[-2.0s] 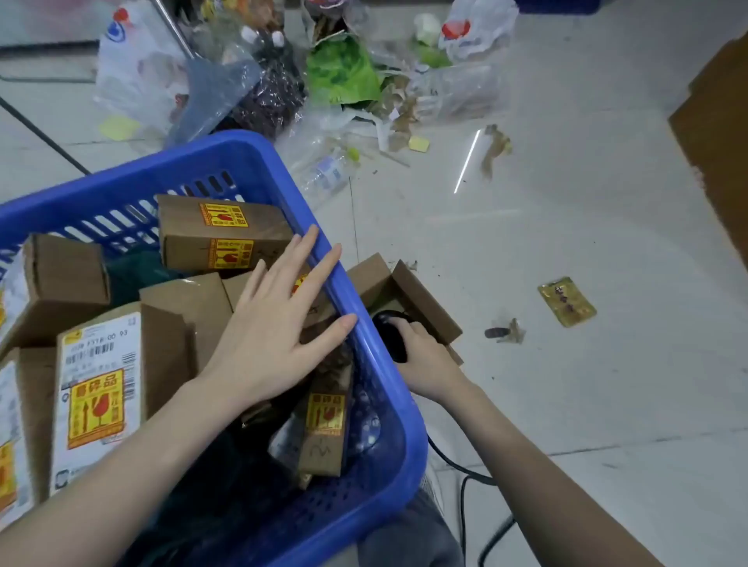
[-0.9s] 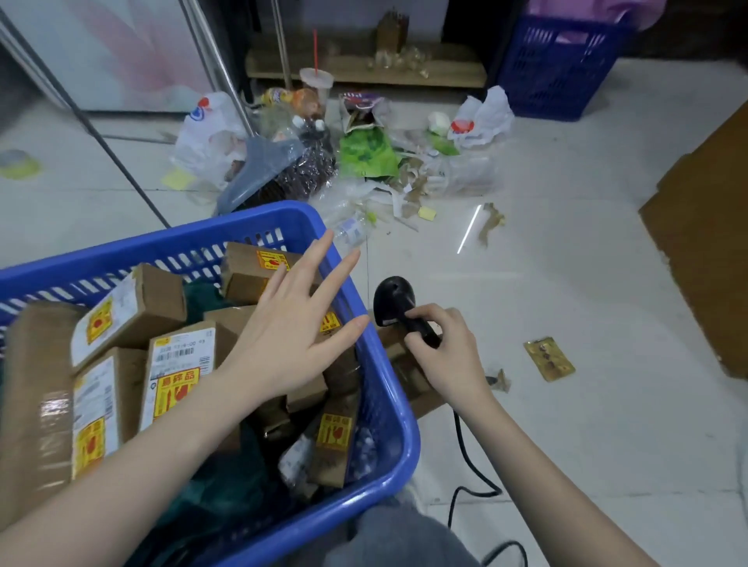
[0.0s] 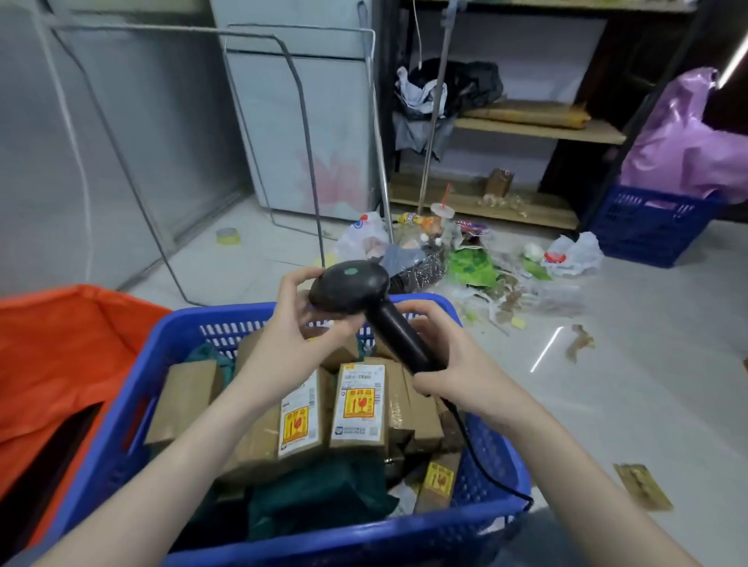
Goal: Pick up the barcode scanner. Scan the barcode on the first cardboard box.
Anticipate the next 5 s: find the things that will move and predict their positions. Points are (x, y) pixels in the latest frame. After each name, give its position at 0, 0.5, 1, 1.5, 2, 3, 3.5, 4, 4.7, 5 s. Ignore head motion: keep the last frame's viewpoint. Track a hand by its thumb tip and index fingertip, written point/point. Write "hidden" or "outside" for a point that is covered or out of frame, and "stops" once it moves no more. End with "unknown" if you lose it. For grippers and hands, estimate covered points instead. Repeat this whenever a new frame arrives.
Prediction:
black corded barcode scanner: (374, 310) (390, 351) (394, 364) (397, 322) (406, 297) (381, 316) (381, 317) (382, 318) (391, 336) (397, 355)
small cardboard box with shipping label and fragile sticker: (359, 404) (359, 404) (360, 405) (348, 354) (328, 323) (297, 304) (295, 305) (294, 306) (331, 340) (345, 358)
left hand: (364, 323)/(334, 269) (338, 358)/(320, 314) (346, 387)/(342, 369) (334, 350)/(319, 314) (318, 321)/(300, 293) (305, 302)/(282, 283) (305, 303)/(280, 283) (304, 303)/(279, 283) (320, 329)/(314, 317) (345, 354)/(333, 333)
right hand: (408, 382)/(386, 313) (365, 361)/(366, 357) (370, 371)/(370, 365) (375, 333)/(372, 323) (379, 310)/(369, 297) (357, 297)/(361, 317) (356, 299)/(360, 319) (357, 300)/(362, 322) (366, 327)/(366, 325) (373, 345)/(378, 343)

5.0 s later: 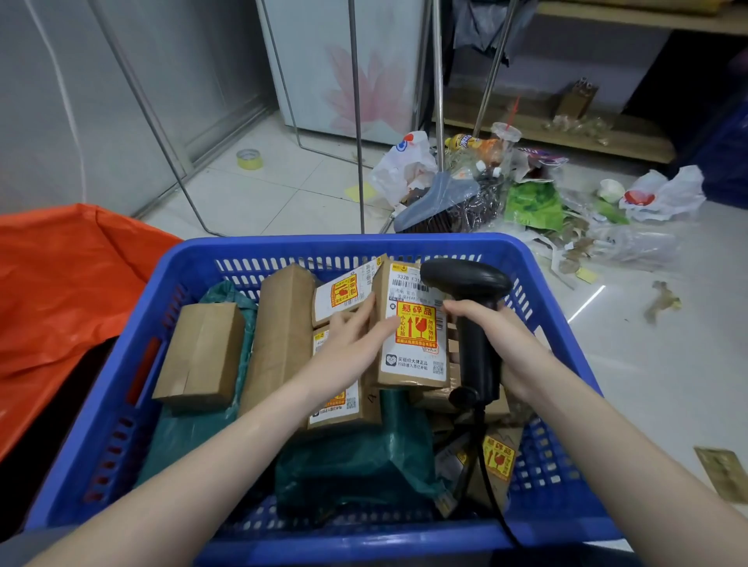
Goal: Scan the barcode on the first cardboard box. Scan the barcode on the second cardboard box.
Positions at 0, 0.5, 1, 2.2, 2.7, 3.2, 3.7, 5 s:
black corded barcode scanner: (472, 318) (472, 346) (472, 346) (394, 333) (384, 353) (397, 351) (421, 304) (440, 265)
small cardboard box with shipping label and fragile sticker: (411, 325) (425, 362) (429, 367) (397, 369) stops
small cardboard box with shipping label and fragile sticker: (342, 380) (342, 380) (342, 380) (333, 378) (324, 382) (326, 376) (335, 319) (324, 265)
left hand: (400, 312)/(380, 281) (415, 356)/(398, 346) (423, 362)/(393, 334) (335, 323)/(331, 330) (326, 324)/(333, 344) (329, 319)/(341, 331) (329, 292)/(342, 284) (346, 278)/(313, 236)
right hand: (439, 302)/(444, 299) (436, 332)/(441, 328) (438, 333)/(441, 327) (363, 324)/(364, 323) (355, 343)/(357, 340) (366, 342)/(364, 340) (389, 298)/(388, 295) (408, 260)/(397, 256)

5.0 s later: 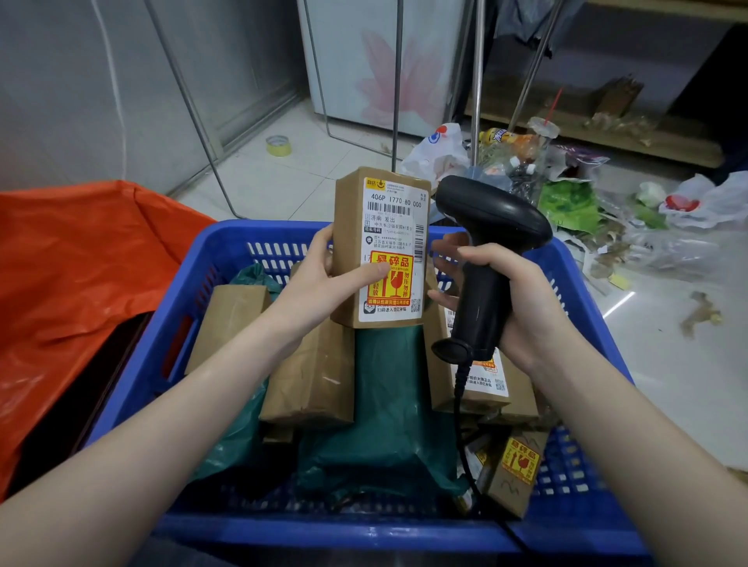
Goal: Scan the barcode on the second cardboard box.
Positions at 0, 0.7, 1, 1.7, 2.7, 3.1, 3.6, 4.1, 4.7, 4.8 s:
black corded barcode scanner: (489, 257) (504, 260) (496, 273) (489, 284) (491, 287) (491, 283) (473, 291) (448, 323) (435, 338) (433, 337)
small cardboard box with shipping label and fragile sticker: (382, 248) (372, 240) (370, 253) (369, 261) (364, 260) (365, 259) (387, 289) (384, 346) (388, 360) (386, 360)
left hand: (387, 266)/(353, 222) (378, 254)/(352, 215) (379, 246)/(357, 221) (378, 250)/(356, 230) (374, 246)/(350, 228) (374, 247)/(350, 231) (379, 269)/(354, 251) (388, 331)/(370, 305) (387, 340)/(362, 334) (387, 339)/(361, 334)
right hand: (455, 251)/(442, 246) (464, 231)/(472, 260) (456, 245)/(462, 271) (447, 254)/(459, 281) (446, 257)/(461, 282) (449, 252)/(459, 279) (440, 266)/(430, 275) (416, 308)/(413, 310) (405, 320)/(402, 322) (404, 320)/(400, 321)

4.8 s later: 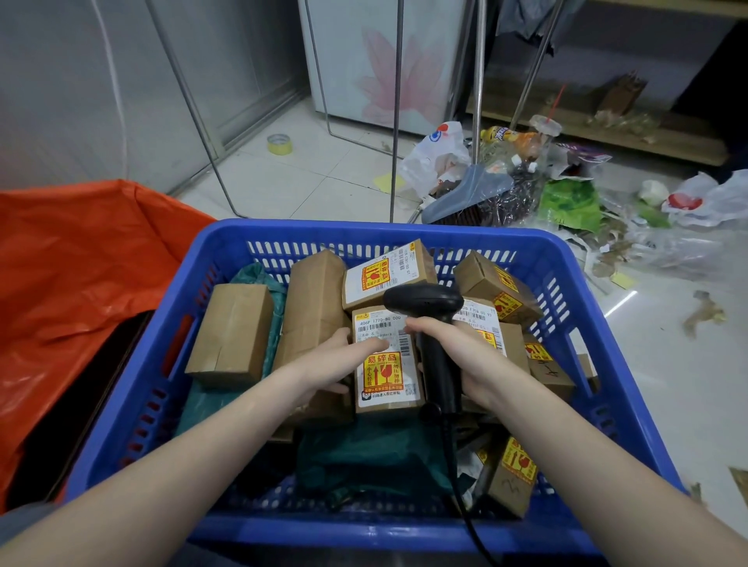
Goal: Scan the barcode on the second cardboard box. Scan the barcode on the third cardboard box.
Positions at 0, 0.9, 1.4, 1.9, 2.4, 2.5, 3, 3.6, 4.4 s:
black corded barcode scanner: (434, 337) (460, 271) (436, 275) (444, 266) (458, 247) (468, 235) (495, 231) (494, 235) (514, 234)
small cardboard box with shipping label and fragile sticker: (387, 359) (370, 363) stops
labeled cardboard box with large handwritten numbers: (388, 274) (388, 274) (387, 273) (394, 266) (399, 238) (399, 232) (413, 245) (426, 259) (397, 227)
left hand: (387, 338)/(362, 333) (360, 270)/(344, 270) (385, 244)/(359, 263) (401, 289)/(387, 227) (423, 254)/(388, 191) (427, 237)/(380, 177) (415, 191)/(381, 170) (411, 237)/(407, 239) (397, 214)/(371, 201)
right hand: (404, 319)/(400, 320) (433, 251)/(436, 259) (410, 255)/(415, 264) (421, 246)/(420, 254) (433, 221)/(439, 235) (442, 208)/(448, 225) (465, 207)/(458, 213) (445, 234)/(460, 224) (477, 197)/(480, 232)

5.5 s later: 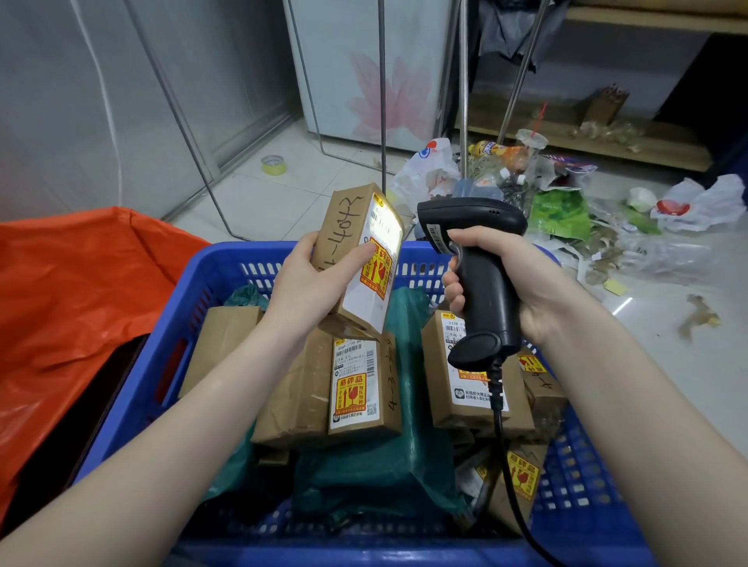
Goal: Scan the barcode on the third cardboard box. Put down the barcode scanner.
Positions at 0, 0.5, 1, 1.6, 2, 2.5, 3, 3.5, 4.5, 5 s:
black corded barcode scanner: (482, 269) (482, 269) (483, 267) (486, 242) (473, 247) (471, 258) (439, 274) (427, 295) outside outside
labeled cardboard box with large handwritten numbers: (360, 261) (356, 262) (355, 262) (365, 271) (374, 272) (386, 247) (384, 272) (377, 302) stops
left hand: (369, 237)/(341, 224) (367, 240)/(338, 227) (368, 240)/(326, 224) (357, 235)/(354, 239) (351, 221)/(318, 223) (330, 220)/(325, 213) (346, 242)/(352, 259) (348, 275)/(343, 278) (519, 259)/(507, 235) (670, 339)/(668, 310)
right hand: (441, 236)/(452, 267) (439, 234)/(450, 266) (440, 234)/(451, 264) (452, 212)/(451, 238) (441, 219)/(414, 229) (443, 234)/(429, 236) (408, 253)/(412, 260) (393, 271)/(401, 277) (701, 224)/(721, 209) outside

